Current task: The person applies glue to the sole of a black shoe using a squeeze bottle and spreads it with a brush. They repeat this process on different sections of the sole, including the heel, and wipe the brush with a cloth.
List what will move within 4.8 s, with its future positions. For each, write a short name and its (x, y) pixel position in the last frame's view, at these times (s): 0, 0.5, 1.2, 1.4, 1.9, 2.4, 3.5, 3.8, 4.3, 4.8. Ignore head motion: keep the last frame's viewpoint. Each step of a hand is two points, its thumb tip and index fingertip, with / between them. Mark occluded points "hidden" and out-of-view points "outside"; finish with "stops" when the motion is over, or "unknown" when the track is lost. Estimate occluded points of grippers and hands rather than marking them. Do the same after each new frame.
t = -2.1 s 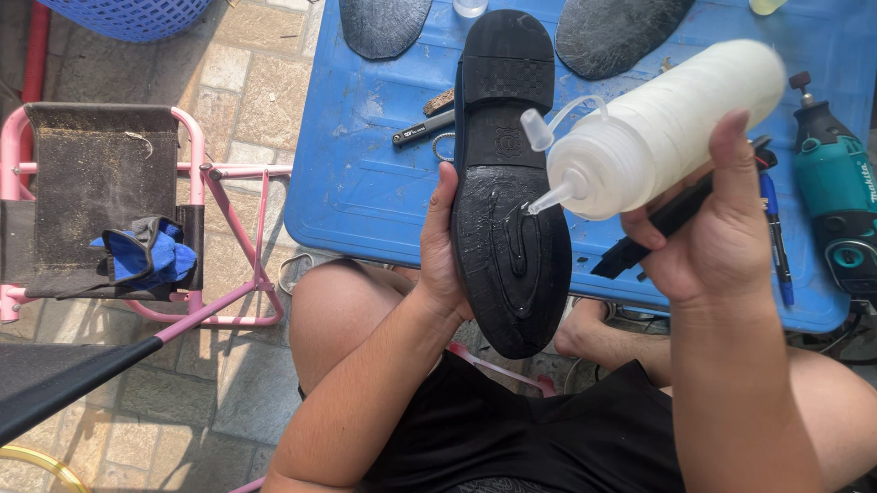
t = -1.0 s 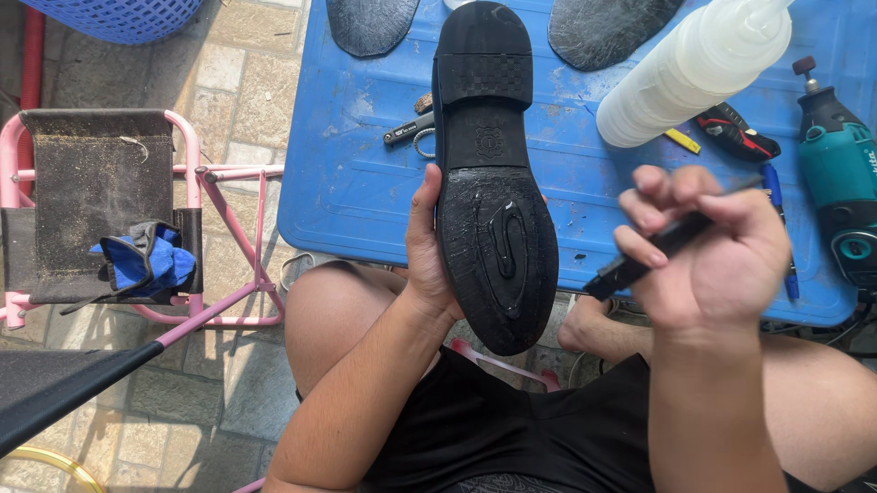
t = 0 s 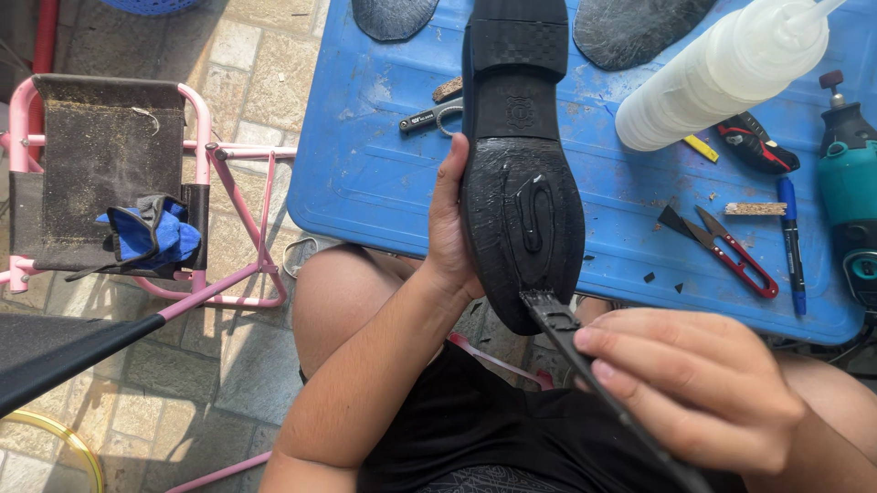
black leather shoe with yellow last: (518, 157) (542, 153) (544, 156) (543, 155) (546, 153) (537, 152) (532, 150) stops
flat black brush: (614, 390) (672, 257) (699, 216) (698, 223) (676, 252) (650, 220) (688, 186) (644, 319) (641, 274) (676, 272)
left hand: (453, 138)/(537, 156) (479, 139)/(569, 166) (487, 151)/(570, 169) (487, 150)/(574, 165) (492, 152)/(575, 161) (485, 153)/(566, 162) (480, 154)/(564, 164) (477, 156)/(568, 161) stops
right hand: (593, 362)/(618, 359) (619, 281)/(636, 255) (654, 226)/(677, 230) (649, 224)/(669, 230) (644, 245)/(664, 251) (624, 215)/(640, 228) (649, 199)/(675, 183) (613, 319)/(634, 292) (612, 275)/(641, 252) (629, 271)/(657, 251)

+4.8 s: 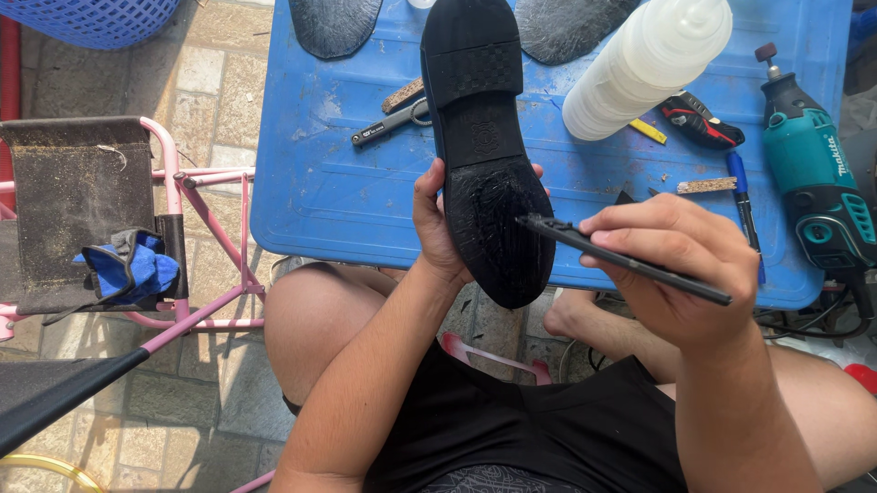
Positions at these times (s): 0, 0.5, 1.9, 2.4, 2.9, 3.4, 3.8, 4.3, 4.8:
flat black brush: (621, 259) (616, 285) (669, 273) (643, 254) (622, 233) (632, 199) (621, 173) (592, 253) (619, 246)
left hand: (429, 161)/(518, 153) (428, 160)/(519, 153) (419, 163)/(508, 141) (433, 159)/(521, 153) (424, 161)/(513, 148) (429, 163)/(519, 153) (438, 164)/(520, 160) (449, 164)/(517, 156) (460, 163)/(505, 138)
right hand: (579, 262)/(600, 241) (573, 294)/(583, 271) (629, 265)/(658, 280) (603, 259)/(631, 243) (610, 215)/(642, 233) (613, 186)/(635, 208) (591, 169)/(613, 176) (555, 229)/(583, 245) (561, 230)/(593, 242)

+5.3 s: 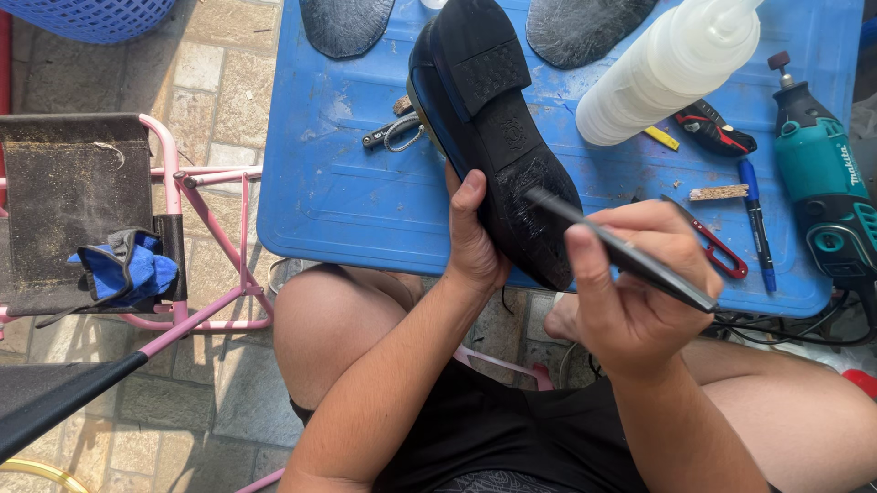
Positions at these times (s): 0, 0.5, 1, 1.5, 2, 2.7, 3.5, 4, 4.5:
black leather shoe with yellow last: (495, 142) (488, 140) (482, 143) (479, 142) (477, 141) (442, 143) (434, 148) (465, 151) (478, 153)
flat black brush: (619, 249) (582, 326) (616, 313) (641, 353) (629, 361) (665, 327) (630, 245) (652, 218) (681, 199)
left hand: (473, 177)/(492, 145) (460, 174)/(504, 153) (448, 174)/(500, 161) (448, 173)/(503, 163) (439, 173)/(495, 160) (391, 182)/(483, 140) (379, 174)/(470, 139) (410, 176)/(502, 158) (423, 182)/(505, 157)
right hand: (569, 229)/(592, 236) (563, 301)/(594, 301) (587, 305)/(612, 304) (598, 331)/(622, 330) (598, 346)/(629, 342) (649, 315)/(656, 343) (627, 235)/(653, 234) (646, 202)/(664, 214) (656, 188)/(676, 203)

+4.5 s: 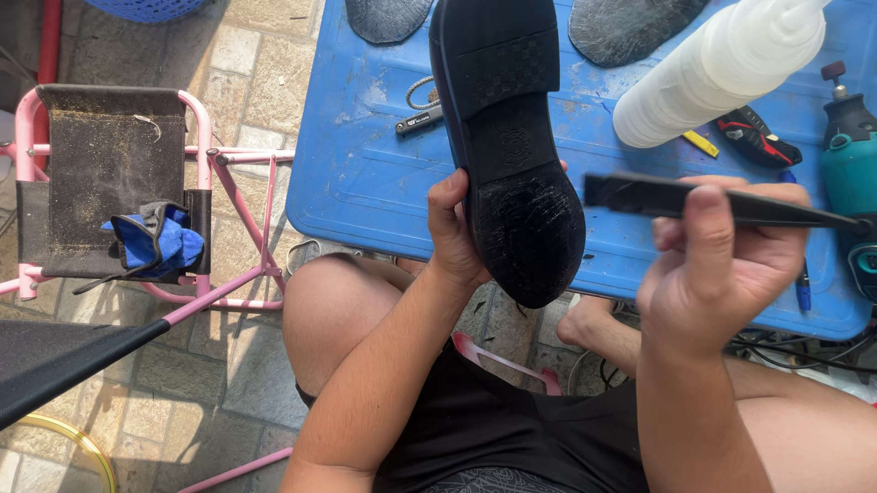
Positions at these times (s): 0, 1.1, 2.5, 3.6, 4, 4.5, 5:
black leather shoe with yellow last: (510, 147) (468, 134) (434, 131) (453, 152) (418, 154) (438, 197) (492, 208)
flat black brush: (719, 205) (664, 303) (720, 383) (564, 351) (745, 359) (725, 293) (693, 266)
left hand: (453, 172)/(536, 153) (464, 187)/(452, 123) (396, 174)/(472, 142) (413, 214)/(490, 173) (345, 156)/(427, 160) (392, 195)/(427, 161) (484, 233)/(476, 149)
right hand: (694, 192)/(713, 210) (599, 275)/(654, 278) (690, 373)/(717, 355) (586, 415)/(619, 406) (724, 354)/(750, 329) (721, 286)/(714, 280) (716, 250)/(705, 240)

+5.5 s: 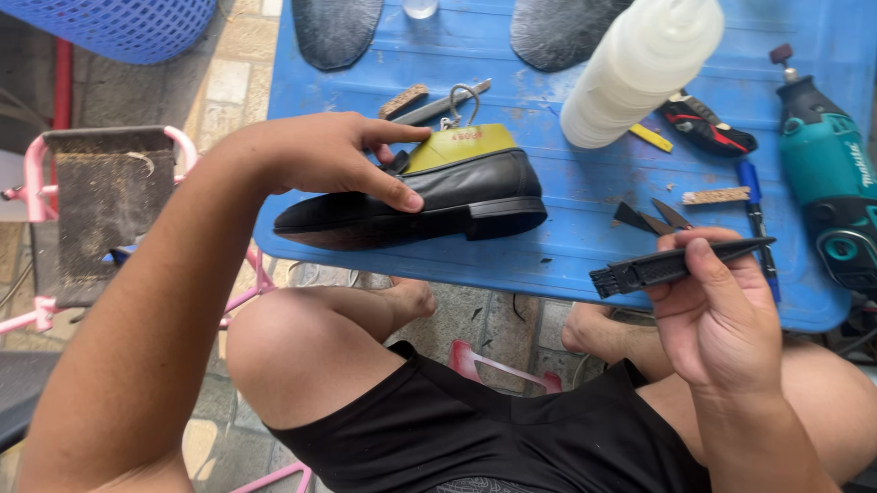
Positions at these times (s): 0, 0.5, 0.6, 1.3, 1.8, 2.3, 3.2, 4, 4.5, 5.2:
flat black brush: (678, 264) (681, 254) (684, 255) (747, 245) (778, 253) (759, 259) (635, 251) (620, 297) (493, 351) (575, 375)
small clear plastic cup: (419, 7) (419, 7) (419, 7) (438, 24) (565, 220) (436, 47) (440, 33) stops
blue and grey cloth: (121, 255) (121, 255) (121, 255) (121, 255) (121, 255) (121, 255) (121, 255) (161, 288) (408, 365) (474, 439)
left hand: (416, 215)/(424, 131) (439, 100)/(407, 56) (439, 67)/(406, 23) (460, 56)/outside (573, 253)/(574, 189) (446, 84)/(436, 17) (239, 218)/(205, 174) (169, 287)/(148, 300) (349, 380)/(377, 354) (496, 411)/(497, 405)
right hand: (703, 247)/(695, 244) (711, 241)/(698, 238) (723, 241)/(701, 235) (766, 247)/(758, 244) (804, 257)/(796, 255) (803, 252)/(773, 258) (582, 266)/(590, 215) (687, 268)/(613, 263) (498, 355)/(481, 330) (551, 390)/(535, 372)

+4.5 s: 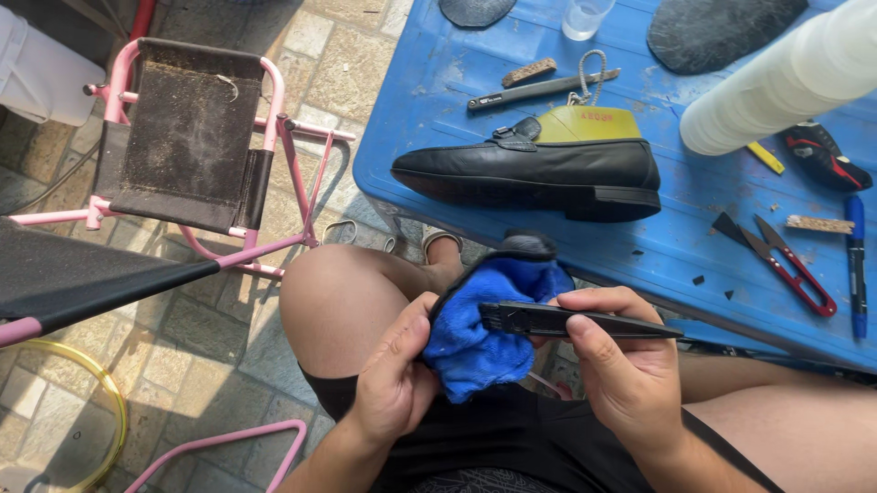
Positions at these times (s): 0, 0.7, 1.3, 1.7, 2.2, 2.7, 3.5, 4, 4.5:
flat black brush: (578, 323) (643, 368) (655, 361) (752, 213) (676, 77) outside (723, 12) (729, 365) (695, 377)
blue and grey cloth: (493, 318) (545, 403) (566, 397) (525, 328) (551, 313) (545, 316) (547, 310) (605, 332) (614, 378)
left hand: (429, 320)/(457, 303) (566, 383)/(560, 380) (565, 404)/(562, 391) (521, 337)/(514, 329) (520, 317)/(552, 310) (505, 324)/(546, 311) (509, 307)/(537, 285) (563, 341)/(588, 305) (609, 375)/(616, 361)
right hand: (583, 328)/(570, 301) (615, 378)/(601, 358) (647, 368)/(634, 348) (740, 209)/(755, 207) unknown

